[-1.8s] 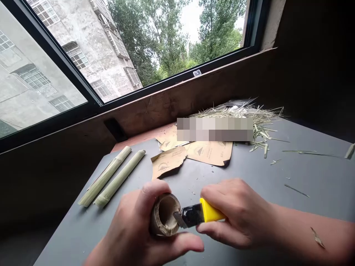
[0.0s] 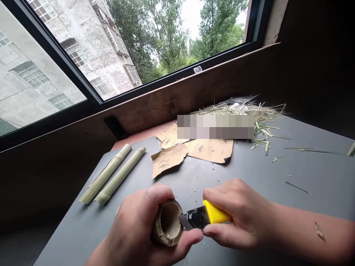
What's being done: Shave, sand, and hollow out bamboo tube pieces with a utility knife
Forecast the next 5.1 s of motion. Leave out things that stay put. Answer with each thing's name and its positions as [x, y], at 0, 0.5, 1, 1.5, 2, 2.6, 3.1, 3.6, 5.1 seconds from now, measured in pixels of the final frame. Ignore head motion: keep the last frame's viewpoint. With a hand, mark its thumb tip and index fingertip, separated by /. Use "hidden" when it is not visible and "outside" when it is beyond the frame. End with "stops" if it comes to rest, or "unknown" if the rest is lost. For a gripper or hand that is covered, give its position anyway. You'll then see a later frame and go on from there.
short hollow bamboo tube: [167, 223] [167, 218] [164, 203] [172, 211] [173, 216] [154, 193] [156, 197] [139, 183] outside
yellow utility knife: [209, 214] [208, 207] [204, 195] [212, 195] [211, 196] [201, 205] [202, 212] [192, 190] [220, 148]
left hand: [198, 230]/[176, 204] [194, 219]/[170, 198] [193, 212]/[169, 188] [189, 214]/[177, 195] [198, 220]/[185, 199] [182, 211]/[157, 180] [188, 215]/[158, 187] [163, 185]/[142, 177] outside/[63, 256]
right hand: [203, 232]/[222, 218] [201, 228]/[217, 212] [197, 205]/[214, 197] [190, 213]/[195, 208] [192, 209]/[207, 219] [194, 212]/[218, 226] [193, 222]/[215, 235] [207, 204]/[191, 191] [209, 152]/[213, 152]

